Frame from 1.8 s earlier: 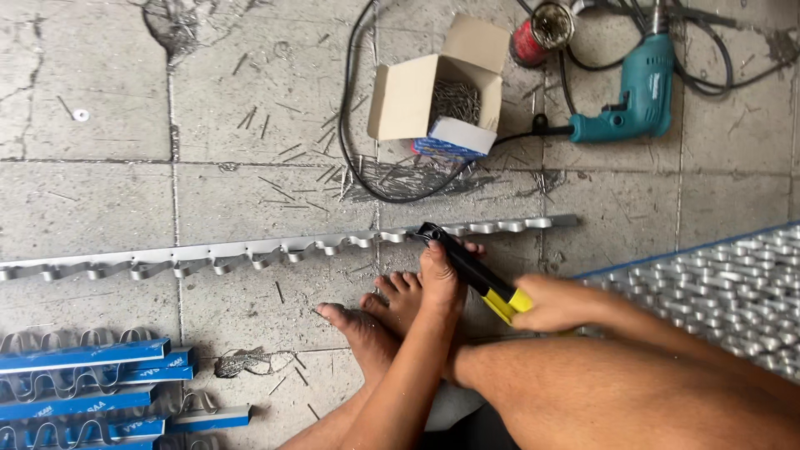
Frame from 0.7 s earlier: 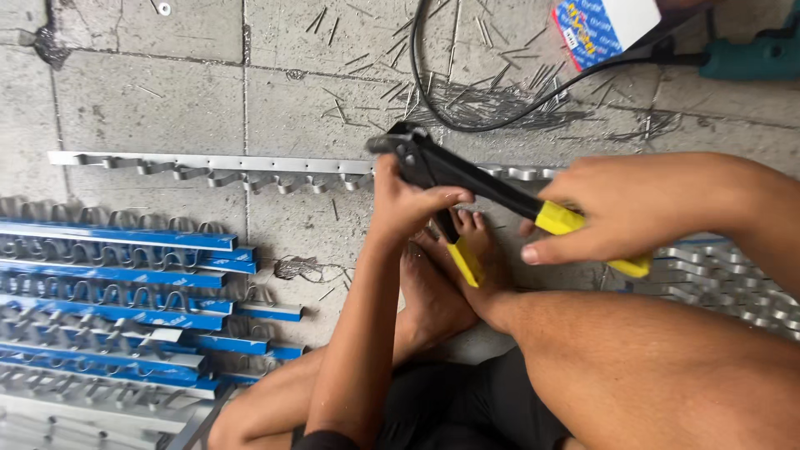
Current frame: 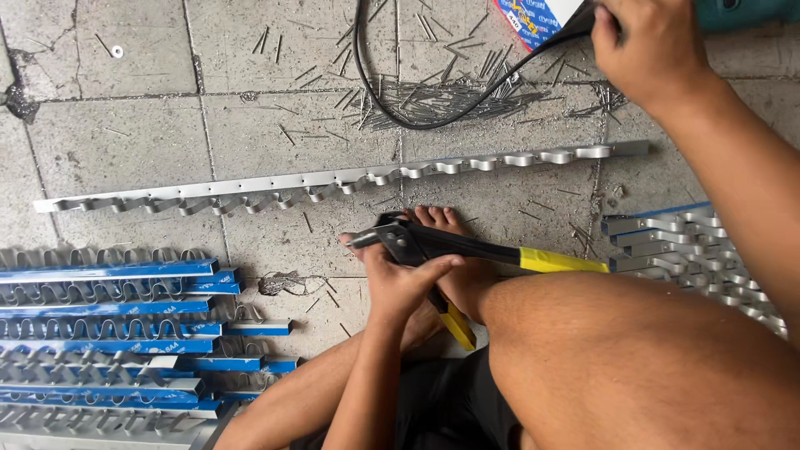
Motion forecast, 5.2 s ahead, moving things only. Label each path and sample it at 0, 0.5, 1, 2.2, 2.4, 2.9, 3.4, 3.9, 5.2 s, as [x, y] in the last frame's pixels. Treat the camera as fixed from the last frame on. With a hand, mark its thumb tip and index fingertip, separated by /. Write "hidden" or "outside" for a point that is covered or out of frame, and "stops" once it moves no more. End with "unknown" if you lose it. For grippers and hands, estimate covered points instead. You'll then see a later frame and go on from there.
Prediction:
black hand riveter with yellow grips: [444, 252] [485, 233] [526, 218] [460, 190] [457, 191] [474, 174] [490, 186] [487, 176] [478, 195]
aluminium rail with wavy strip: [350, 179] [350, 179] [350, 179] [344, 174] [350, 165] [354, 157] [352, 160] [348, 158] [340, 161]
left hand: [459, 257]/[430, 230] [508, 254]/[470, 243] [532, 246]/[502, 228] [412, 161]/[425, 186] [416, 155]/[436, 170] [424, 148]/[463, 143] [433, 154]/[477, 152] [441, 143]/[478, 158] [416, 169]/[463, 179]

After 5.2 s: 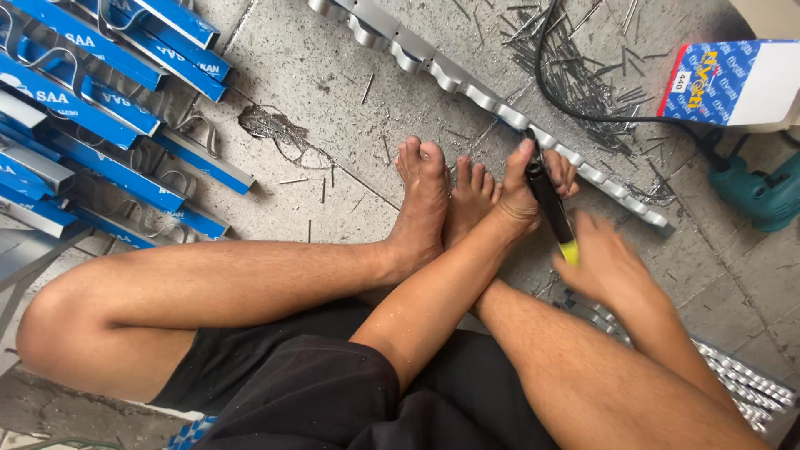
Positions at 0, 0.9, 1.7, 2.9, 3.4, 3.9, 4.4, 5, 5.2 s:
black hand riveter with yellow grips: [549, 200] [571, 189] [571, 203] [562, 179] [568, 179] [600, 196] [578, 201] [583, 198] [584, 212]
aluminium rail with wavy strip: [419, 54] [426, 56] [438, 58] [435, 50] [430, 45] [447, 62] [424, 59] [415, 37] [405, 52]
left hand: [528, 137]/[560, 179] [570, 114]/[579, 148] [529, 150]/[571, 163] [518, 137]/[571, 156] [518, 133]/[573, 153] [599, 134]/[589, 164] [597, 141]/[591, 172] [606, 143]/[597, 170] [616, 159]/[602, 183]
right hand: [552, 264]/[580, 219] [553, 234]/[569, 242] [593, 283]/[603, 211] [559, 215]/[578, 226] [562, 222]/[592, 219] [575, 279]/[583, 282] [536, 257]/[553, 260] [535, 242]/[553, 252] [534, 246]/[553, 256]

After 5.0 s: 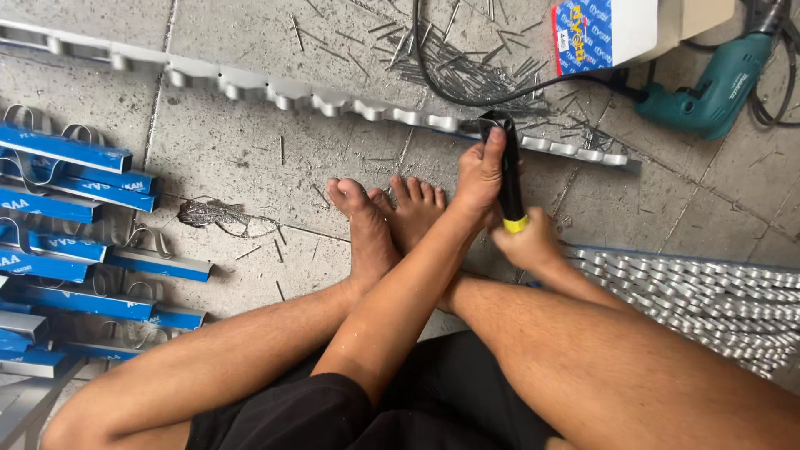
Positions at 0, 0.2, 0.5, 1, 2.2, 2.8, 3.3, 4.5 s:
black hand riveter with yellow grips: [510, 180] [513, 193] [562, 173] [503, 203] [525, 230] [555, 169] [522, 205] [524, 186]
aluminium rail with wavy strip: [306, 96] [300, 113] [319, 125] [319, 125] [319, 125] [319, 125] [335, 128] [345, 116]
left hand: [501, 129]/[510, 152] [515, 140]/[516, 163] [575, 196]/[561, 169] [523, 237]/[475, 204] [506, 253]/[495, 231] [450, 195]/[442, 115] [420, 138]/[432, 130] [424, 130]/[439, 131]
right hand: [489, 232]/[507, 237] [485, 238]/[506, 241] [599, 259]/[619, 271] [642, 31]/[639, 18] [500, 192]/[499, 187] [534, 244]/[521, 222] [528, 258]/[510, 241] [388, 210]/[387, 204]

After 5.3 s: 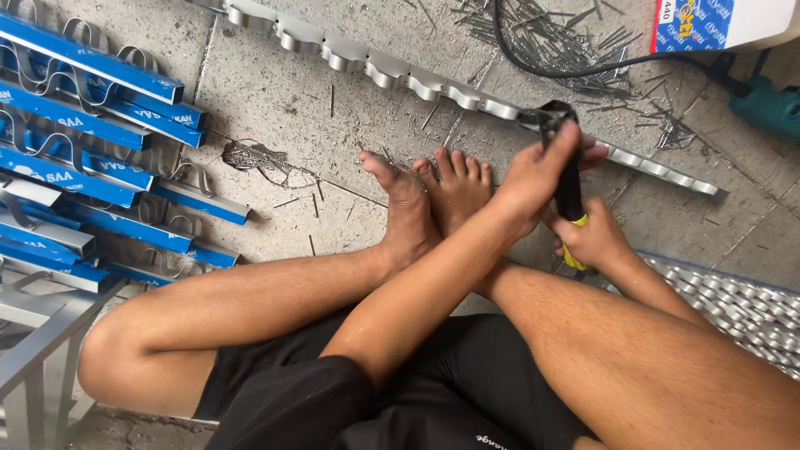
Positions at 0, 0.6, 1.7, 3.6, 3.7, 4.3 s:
black hand riveter with yellow grips: [568, 181] [574, 186] [566, 186] [561, 211] [583, 226] [596, 220]
aluminium rail with wavy strip: [406, 75] [400, 77] [387, 69] [424, 89] stops
left hand: [574, 135]/[582, 148] [554, 132]/[560, 159] [552, 125]/[571, 157] [576, 257]/[529, 214] [582, 272]/[546, 221] [565, 252]/[559, 220]
right hand: [546, 217]/[557, 228] [610, 241]/[618, 245] [556, 230]/[574, 238] unknown

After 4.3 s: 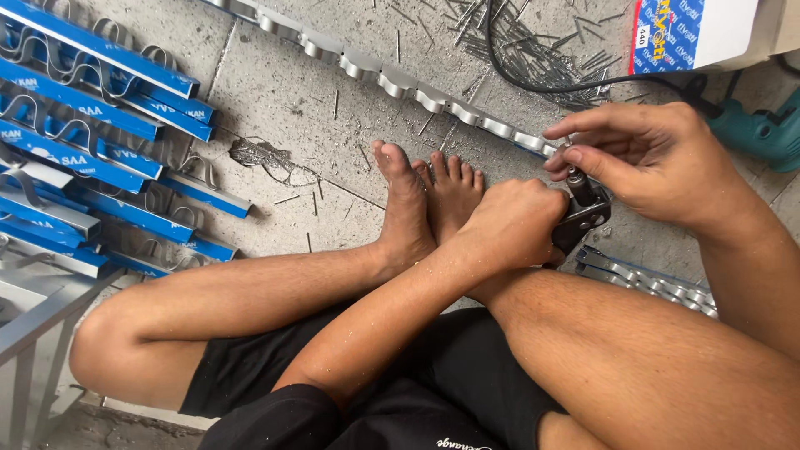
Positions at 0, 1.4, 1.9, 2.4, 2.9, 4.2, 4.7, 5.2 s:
black hand riveter with yellow grips: [580, 217] [546, 179] [555, 164] [553, 175] [542, 184] [536, 188] [601, 154] [570, 195]
aluminium rail with wavy strip: [422, 95] [393, 82] [402, 80] [402, 76] [407, 84] [464, 119] [532, 132] [532, 132]
left hand: [551, 248]/[547, 218] [544, 130]/[553, 153] [533, 125]/[561, 141] [514, 140]/[540, 145] [508, 129]/[540, 152] [530, 142]/[547, 156] [621, 165]/[603, 137] [587, 229]/[551, 204]
right hand: [566, 155]/[551, 135] [543, 232]/[567, 228] [554, 210]/[571, 197] [565, 234]/[567, 201] [556, 231]/[565, 212] [532, 220]/[542, 219] [769, 61]/[742, 85] [715, 36]/[710, 28]

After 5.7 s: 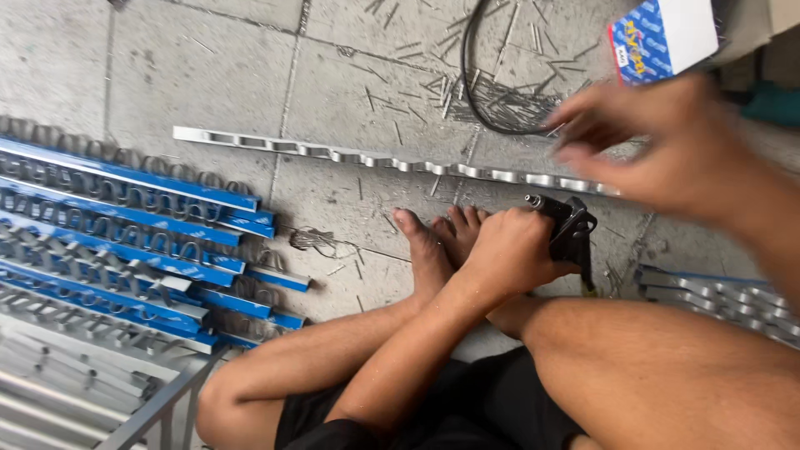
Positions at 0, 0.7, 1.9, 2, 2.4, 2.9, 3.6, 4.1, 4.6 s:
black hand riveter with yellow grips: [572, 238] [567, 241] [561, 200] [558, 200] [558, 197] stops
aluminium rail with wavy strip: [462, 171] [462, 171] [380, 159] [378, 157] [382, 157] [386, 161] [397, 161] [403, 163] [404, 162]
left hand: [575, 269]/[544, 236] [553, 261]/[546, 237] [532, 159]/[553, 158] [532, 162]/[554, 160] [524, 166]/[548, 148] [526, 165]/[550, 149] [533, 169]/[549, 149] [535, 168]/[552, 160] [529, 166]/[550, 156]
right hand: [578, 145]/[575, 117] [524, 200]/[495, 183] [580, 254]/[604, 255] [581, 254]/[607, 253] [581, 254]/[610, 250] [578, 249]/[591, 253] [599, 248]/[598, 252] [605, 220]/[598, 240] [604, 214]/[596, 234]

